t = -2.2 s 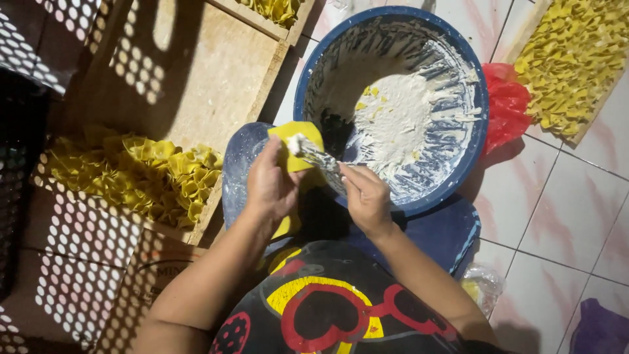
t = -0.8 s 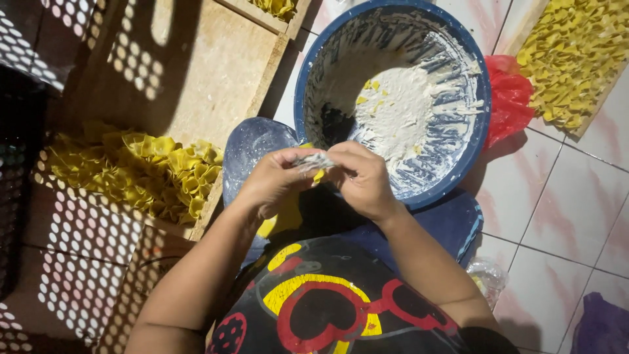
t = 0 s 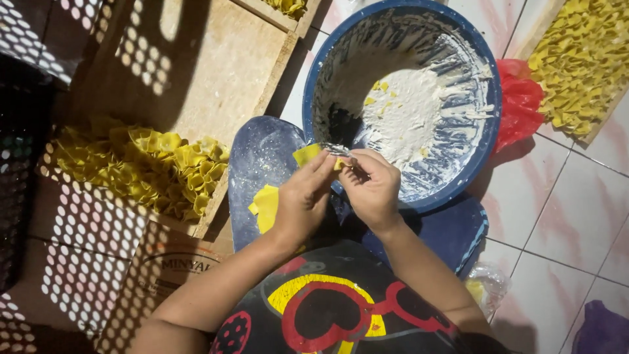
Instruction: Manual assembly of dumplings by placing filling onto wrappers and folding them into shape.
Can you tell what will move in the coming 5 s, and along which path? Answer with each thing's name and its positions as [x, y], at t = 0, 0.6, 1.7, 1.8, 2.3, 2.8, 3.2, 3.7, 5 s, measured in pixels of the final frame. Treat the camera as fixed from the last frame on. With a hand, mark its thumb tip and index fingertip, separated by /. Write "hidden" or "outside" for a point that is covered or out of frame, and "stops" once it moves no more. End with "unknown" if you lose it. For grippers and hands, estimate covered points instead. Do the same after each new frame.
metal fork: [346, 156] [382, 138] [367, 130] [362, 138] [353, 146] [350, 151] [341, 155] [356, 145] [355, 146]
yellow dumpling wrapper: [339, 163] [195, 123] hidden hidden hidden hidden hidden hidden hidden
yellow dumpling wrapper: [308, 155] [308, 155] [319, 155] [319, 156] [307, 132] [306, 142] [318, 149] [323, 149] [338, 163]
left hand: [331, 179]/[336, 155] [199, 127]/[196, 120] [340, 180]/[339, 179] [340, 178]/[340, 177] [289, 126]/[289, 131] [285, 133]/[296, 131] [295, 142]/[302, 146] [300, 126]/[316, 132] [334, 160]/[333, 151]
right hand: [344, 164]/[338, 157] [377, 154]/[375, 144] [375, 145]/[371, 141] [369, 148]/[364, 145] [361, 164]/[356, 151] [362, 166]/[362, 153] [358, 162]/[350, 156] [343, 171]/[351, 157] [351, 161]/[349, 160]

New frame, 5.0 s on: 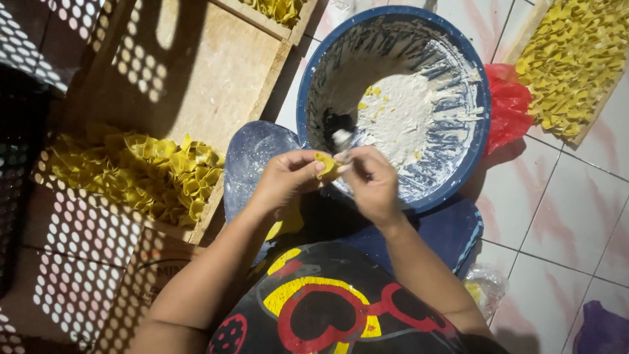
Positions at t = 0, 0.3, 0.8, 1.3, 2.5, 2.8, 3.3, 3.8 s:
metal fork: [345, 150] [357, 150] [351, 152] [363, 146] [354, 140] [355, 142] [337, 160] [319, 173]
yellow dumpling wrapper: [327, 166] [331, 166] [337, 167] [213, 136] hidden hidden hidden hidden
yellow dumpling wrapper: hidden hidden [268, 208] [268, 208] [268, 208] [283, 199] [266, 178] [292, 172]
left hand: [325, 165]/[324, 157] [323, 162]/[321, 154] [322, 176]/[334, 158] [220, 141]/[218, 134] [303, 231]/[297, 221] [297, 228]/[290, 230] [245, 162]/[261, 167] [263, 157]/[283, 155]
right hand: [341, 166]/[340, 165] [345, 167]/[341, 162] [333, 167]/[337, 173] [371, 158]/[364, 153] [365, 145]/[359, 138] [365, 155]/[359, 148] [346, 173]/[341, 161] [330, 185]/[325, 175]

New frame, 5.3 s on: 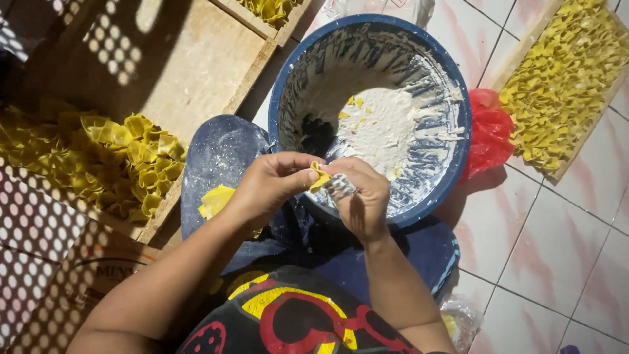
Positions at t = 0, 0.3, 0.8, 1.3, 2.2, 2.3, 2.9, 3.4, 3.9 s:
metal fork: [343, 188] [354, 172] [357, 166] [331, 170] [355, 144] [355, 145] [349, 131] [336, 142] [316, 161]
yellow dumpling wrapper: [319, 177] [317, 172] [325, 169] [323, 177] [140, 122] hidden hidden hidden hidden
yellow dumpling wrapper: hidden hidden [230, 210] [230, 210] [230, 210] [230, 210] [230, 210] [250, 207] [267, 152]
left hand: [320, 177]/[321, 164] [313, 166]/[314, 157] [323, 171]/[322, 157] [315, 187]/[320, 162] [139, 130]/[135, 123] [137, 132]/[139, 129] [278, 246]/[269, 231] [269, 228]/[264, 221] [252, 139]/[269, 131]
right hand: [315, 179]/[318, 171] [331, 170]/[326, 158] [323, 180]/[333, 161] [323, 179]/[319, 175] [356, 159]/[352, 155] [362, 161]/[356, 154] [357, 147]/[356, 143] [343, 153]/[338, 148] [331, 180]/[326, 167]

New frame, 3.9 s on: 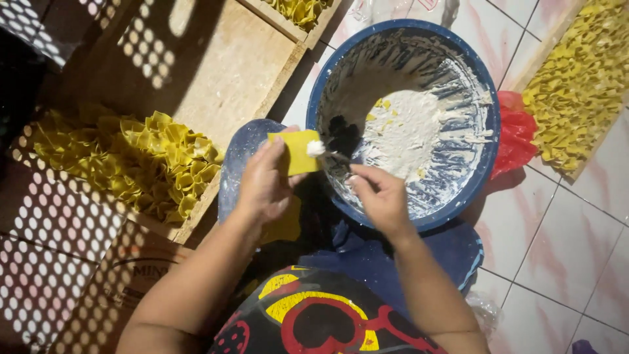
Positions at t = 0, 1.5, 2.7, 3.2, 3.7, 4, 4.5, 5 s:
metal fork: [339, 160] [364, 176] [374, 169] [365, 172] [383, 158] [377, 152] [384, 140] [370, 139]
yellow dumpling wrapper: [298, 152] [344, 174] [350, 176] [361, 177] [199, 109] [135, 99] hidden hidden
left hand: [277, 138]/[293, 129] [331, 176]/[334, 167] [340, 184]/[335, 172] [339, 194]/[349, 171] [201, 116]/[206, 110] [133, 107]/[130, 96] [153, 128]/[148, 115] [293, 238]/[292, 229]
right hand: [354, 179]/[349, 166] [342, 174]/[346, 173] [352, 180]/[350, 175] [347, 185]/[350, 177] [371, 175]/[370, 163] [372, 170]/[369, 158] [390, 157]/[388, 152] [374, 151]/[372, 147]

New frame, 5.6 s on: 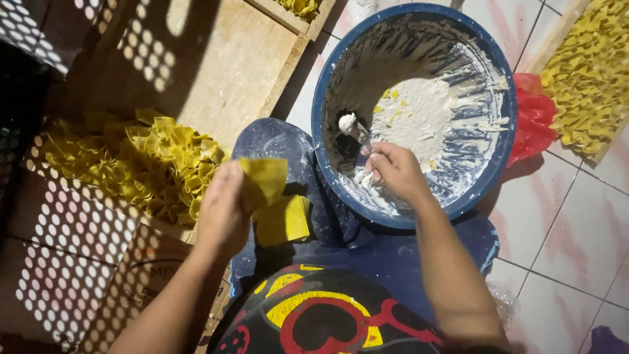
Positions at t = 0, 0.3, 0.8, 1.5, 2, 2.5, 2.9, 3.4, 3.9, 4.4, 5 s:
metal fork: [363, 139] [333, 167] [347, 174] [355, 171] [368, 188] [364, 183] [376, 169] [356, 169] [381, 157] [388, 151] [412, 169]
yellow dumpling wrapper: [261, 182] [303, 162] [303, 160] [346, 179] [344, 190] [337, 187] [345, 185] [345, 182] [164, 119] hidden hidden
left hand: [244, 170]/[251, 179] [278, 150]/[294, 142] [285, 145]/[299, 142] [324, 162]/[340, 166] [339, 186]/[341, 172] [334, 187]/[336, 172] [339, 187]/[335, 171] [335, 192]/[341, 173] [177, 127]/[170, 111] [131, 127]/[128, 125] [240, 182]/[241, 189]
right hand: [373, 158]/[364, 152] [352, 183]/[342, 169] [347, 180]/[345, 159] [339, 179]/[347, 166] [342, 185]/[344, 182] [347, 183]/[347, 173] [355, 182]/[350, 173] [346, 186]/[345, 176] [366, 171]/[363, 163] [374, 164]/[372, 165] [422, 179]/[421, 176]

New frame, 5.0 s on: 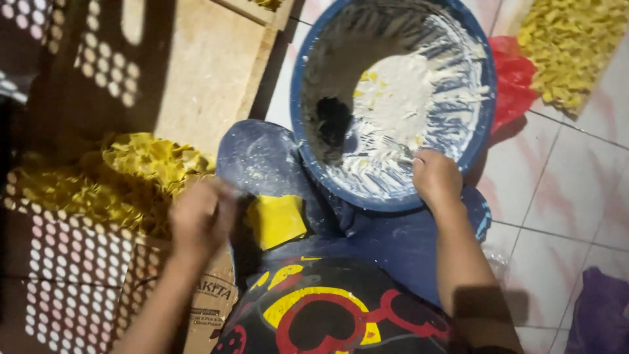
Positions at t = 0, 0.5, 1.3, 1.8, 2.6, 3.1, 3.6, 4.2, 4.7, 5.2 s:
metal fork: [406, 151] [397, 146] [385, 137] [357, 170] [361, 169] [361, 176] [380, 161] [356, 158] [376, 147] [383, 145]
yellow dumpling wrapper: [278, 220] [278, 220] [285, 182] [339, 158] [339, 175] [343, 177] [343, 174] [341, 173] [194, 144] [91, 125]
left hand: [229, 191]/[230, 198] [299, 238]/[302, 232] [270, 174]/[272, 187] [311, 144]/[332, 149] [335, 153]/[347, 171] [338, 175]/[339, 162] [337, 175]/[336, 160] [333, 188]/[339, 165] [194, 152]/[190, 135] [86, 131]/[80, 127]
right hand: [417, 162]/[416, 158] [416, 155]/[414, 155] [396, 142]/[391, 142] [369, 183]/[367, 173] [347, 175]/[355, 163] [346, 182]/[350, 177] [363, 176]/[360, 161] [344, 179]/[343, 170] [364, 166]/[360, 152] [382, 165]/[381, 160]

